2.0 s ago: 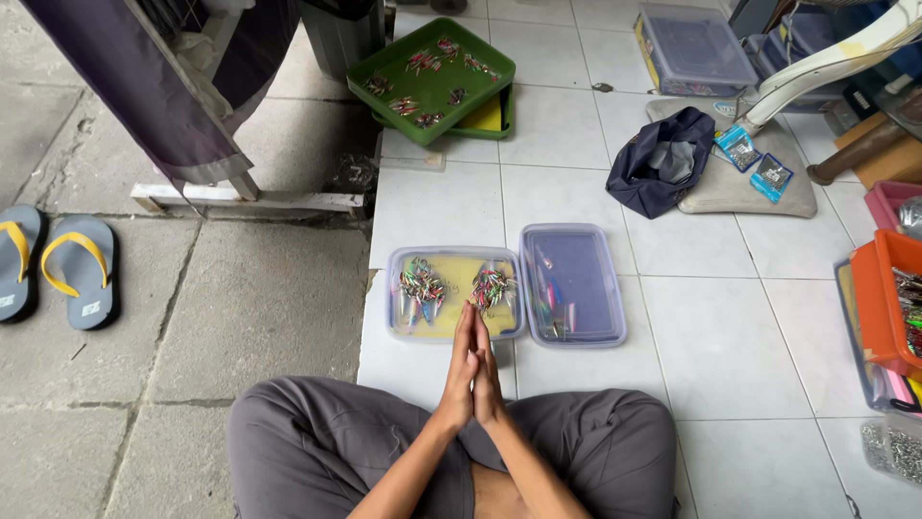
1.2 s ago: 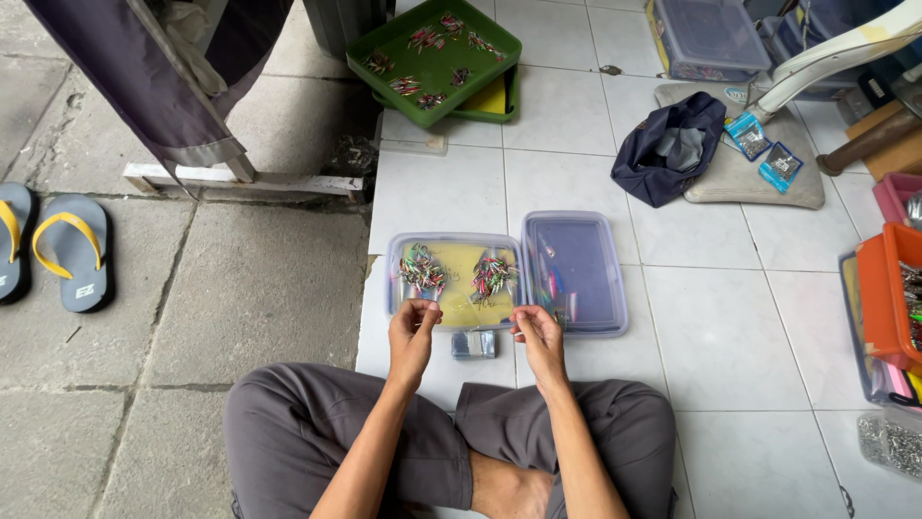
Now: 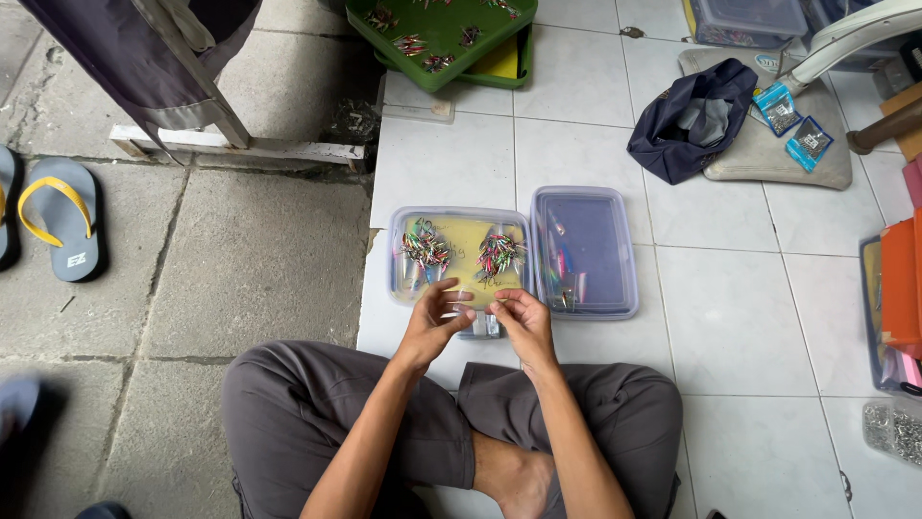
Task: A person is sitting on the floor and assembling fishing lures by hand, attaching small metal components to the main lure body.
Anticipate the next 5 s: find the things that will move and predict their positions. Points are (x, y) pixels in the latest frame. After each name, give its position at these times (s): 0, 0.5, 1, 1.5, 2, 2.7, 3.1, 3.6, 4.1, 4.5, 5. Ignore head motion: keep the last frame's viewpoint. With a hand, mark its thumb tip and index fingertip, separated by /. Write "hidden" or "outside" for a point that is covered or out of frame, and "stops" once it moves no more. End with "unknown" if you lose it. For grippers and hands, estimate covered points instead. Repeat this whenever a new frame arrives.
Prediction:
small clear plastic bag: (473, 304) (478, 305) (476, 310) (483, 309) (482, 320) (481, 319) (478, 318) (482, 316) (466, 310) (460, 314) (433, 301)
left hand: (478, 316)/(459, 283) (470, 308)/(449, 276) (465, 302)/(445, 274) (488, 319)/(489, 300) (494, 332)/(494, 304) (484, 324)/(495, 303) (474, 318)/(485, 309) (473, 315)/(473, 317) (468, 302)/(455, 285) (472, 308)/(460, 296) (439, 286)/(425, 277)
right hand: (491, 303)/(495, 294) (487, 310)/(496, 292) (474, 318)/(488, 312) (484, 308)/(488, 302) (486, 319)/(491, 310) (483, 317)/(485, 314) (480, 319)/(482, 318) (489, 319)/(491, 320) (482, 314)/(481, 326) (470, 317)/(472, 322) (487, 297)/(483, 284)

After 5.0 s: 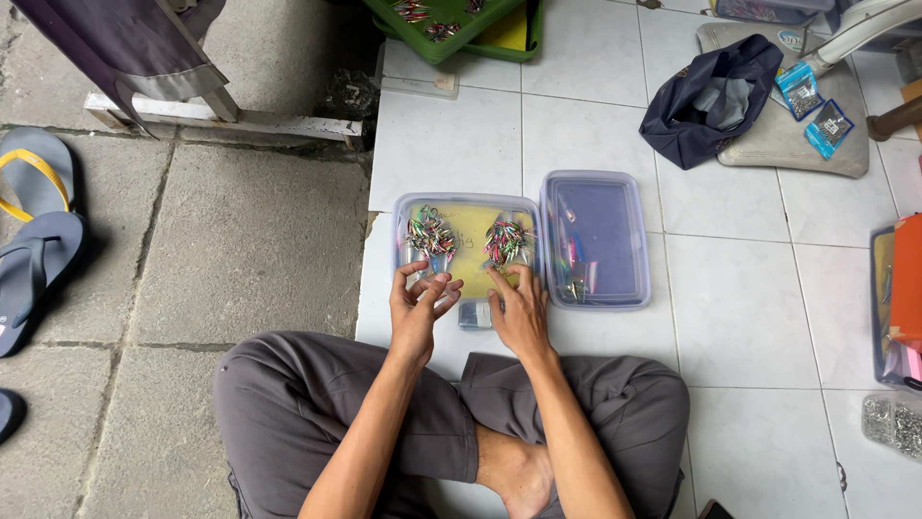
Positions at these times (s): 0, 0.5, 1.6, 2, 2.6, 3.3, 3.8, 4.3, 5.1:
small clear plastic bag: (436, 291) (441, 294) (449, 296) (452, 295) (454, 298) (456, 299) (488, 279) (492, 277) (496, 278)
left hand: (444, 277)/(428, 266) (451, 279)/(435, 267) (454, 281)/(441, 268) (456, 282)/(444, 269) (454, 283)/(444, 270) (455, 284)/(446, 271) (497, 287)/(495, 252) (509, 278)/(508, 255) (511, 286)/(510, 264)
right hand: (493, 287)/(489, 273) (503, 282)/(499, 271) (524, 282)/(522, 282) (524, 280)/(525, 279) (528, 268)/(526, 266) (527, 264)/(527, 257) stops

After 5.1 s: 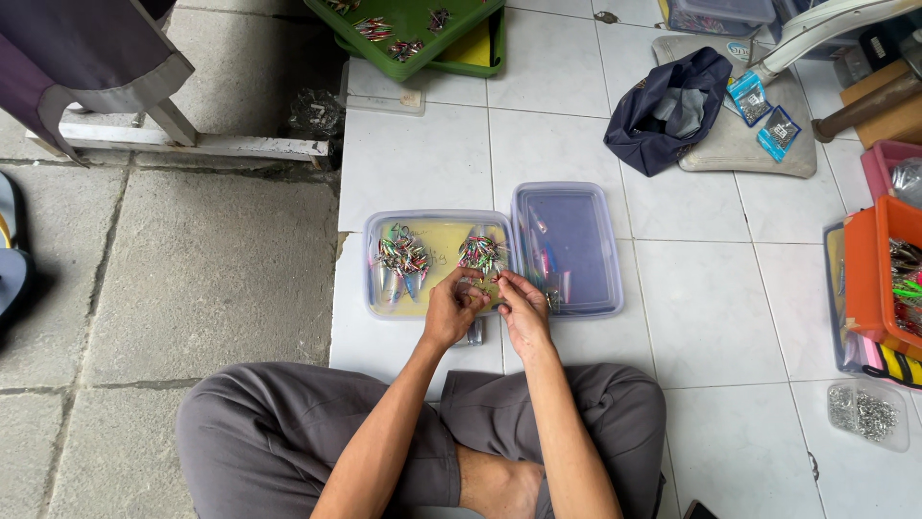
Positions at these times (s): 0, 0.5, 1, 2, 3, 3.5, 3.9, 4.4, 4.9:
small clear plastic bag: (471, 294) (453, 294) (443, 327) (438, 328) (466, 333) (455, 329) (455, 331) (466, 332) (467, 327)
small metal fishing lure with hook: (494, 277) (498, 282) (489, 319) (463, 322) (481, 309) (469, 322) (463, 325) (477, 313) (478, 314)
left hand: (486, 302)/(485, 279) (435, 274)/(459, 267) (425, 313)/(433, 280) (443, 314)/(424, 302) (474, 336)/(477, 319) (459, 318)/(446, 295) (458, 322)/(451, 295) (479, 336)/(478, 322) (472, 337)/(466, 317)
right hand: (499, 279)/(501, 272) (512, 280)/(514, 271) (498, 318)/(496, 310) (461, 335)/(464, 325) (476, 325)/(484, 314) (464, 330)/(464, 326) (464, 336)/(462, 336) (474, 326)/(477, 318) (477, 332)/(480, 327)

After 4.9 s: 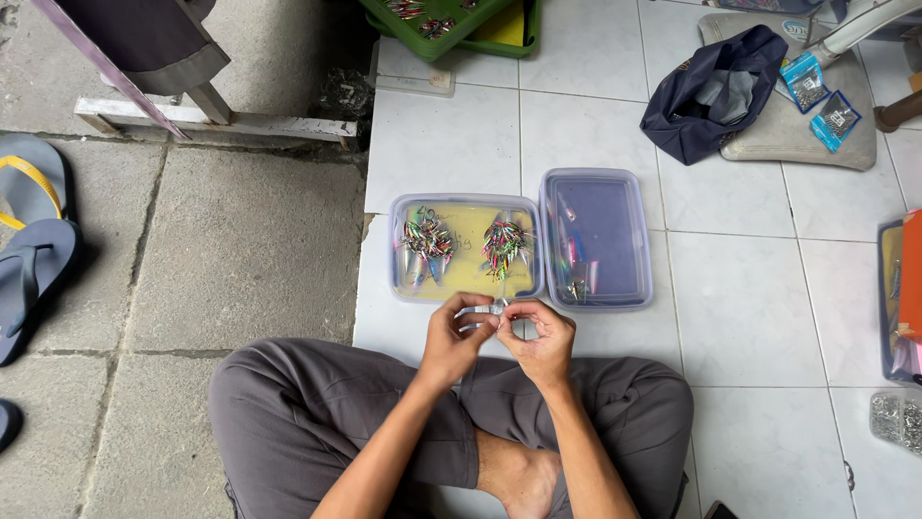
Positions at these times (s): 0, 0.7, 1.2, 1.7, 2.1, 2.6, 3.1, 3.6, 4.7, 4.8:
small clear plastic bag: (491, 311) (475, 310) (478, 312) (470, 313) (470, 311) (475, 306) (488, 306) (499, 311) stops
small metal fishing lure with hook: (503, 298) (495, 303) (496, 299) (483, 315) (488, 313) (496, 304) (518, 305) stops
left hand: (496, 321)/(490, 302) (486, 306)/(469, 282) (478, 299)/(465, 282) (465, 294)/(456, 279) (459, 290)/(454, 280) (468, 292)/(457, 292) (499, 316)/(491, 287) (502, 315)/(511, 296) (502, 323)/(509, 297) (499, 316)/(505, 295)
right hand: (502, 317)/(504, 312) (496, 314)/(493, 310) (485, 316)/(491, 305) (488, 321)/(488, 315) (497, 316)/(494, 313) (504, 310)/(499, 304) (507, 307)/(520, 288) (505, 312)/(518, 290) (506, 313)/(519, 297) (507, 314)/(521, 298)

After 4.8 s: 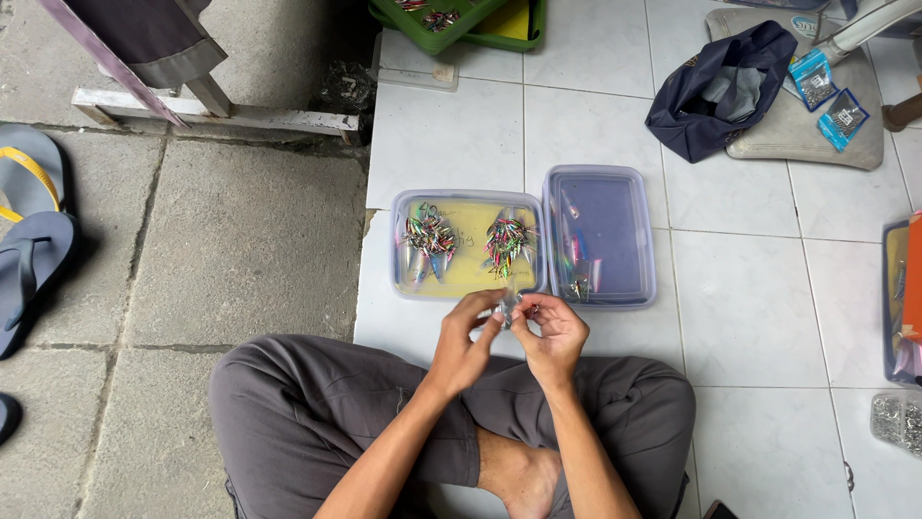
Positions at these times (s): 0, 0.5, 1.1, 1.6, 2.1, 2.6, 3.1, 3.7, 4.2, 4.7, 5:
small clear plastic bag: (506, 308) (486, 314) (485, 311) (486, 315) (481, 319) (459, 318) (456, 312) (439, 321) stops
small metal fishing lure with hook: (516, 303) (498, 316) (498, 308) (504, 308) (511, 318) hidden hidden (467, 330) stops
left hand: (502, 314)/(508, 293) (484, 299)/(477, 282) (493, 304)/(490, 285) (506, 331)/(496, 274) (503, 345)/(501, 292) (426, 283)/(454, 293) (433, 280)/(459, 295) (395, 276)/(419, 287) (404, 274)/(425, 287) (407, 275)/(427, 288) (416, 276)/(434, 291)
right hand: (510, 312)/(524, 296) (504, 313)/(500, 313) (499, 309)/(498, 309) (502, 312)/(498, 304) (498, 316)/(503, 296) (462, 332)/(487, 295) (454, 333)/(488, 285) (468, 337)/(470, 323) (460, 345)/(461, 323) (466, 334)/(460, 325) (465, 335)/(468, 324)

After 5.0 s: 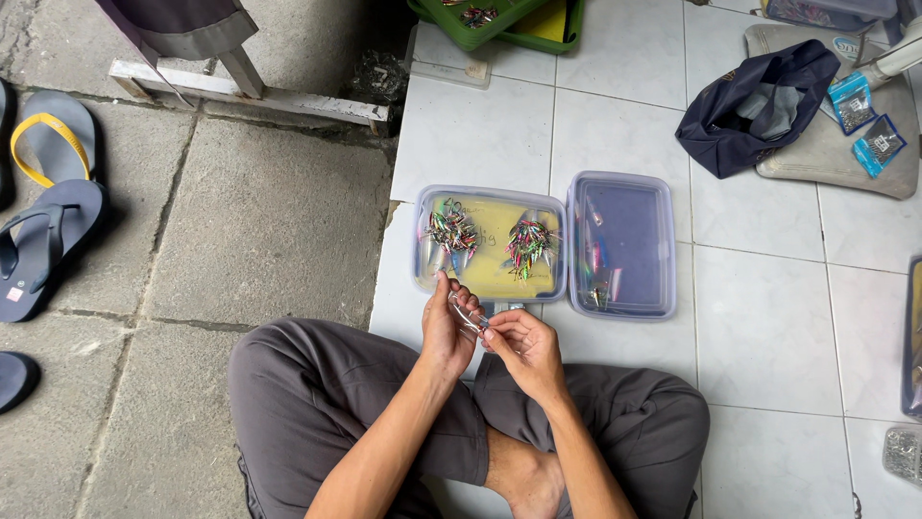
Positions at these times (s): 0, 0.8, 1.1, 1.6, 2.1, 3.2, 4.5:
small clear plastic bag: (467, 317) (470, 317) (469, 315) (471, 319) (459, 316) (469, 318) (505, 316)
small metal fishing lure with hook: (486, 332) (504, 344) (493, 331) (501, 340) hidden hidden hidden
left hand: (440, 271)/(457, 287) (443, 273)/(460, 289) (441, 275)/(458, 289) (438, 283)/(460, 294) (419, 283)/(445, 295) (439, 286)/(457, 298) (517, 318)/(517, 308)
right hand: (485, 334)/(488, 323) (486, 332)/(498, 321) (490, 329)/(508, 312) (482, 331)/(504, 309) (479, 336)/(468, 330) (482, 336)/(481, 333) (521, 312)/(520, 302)

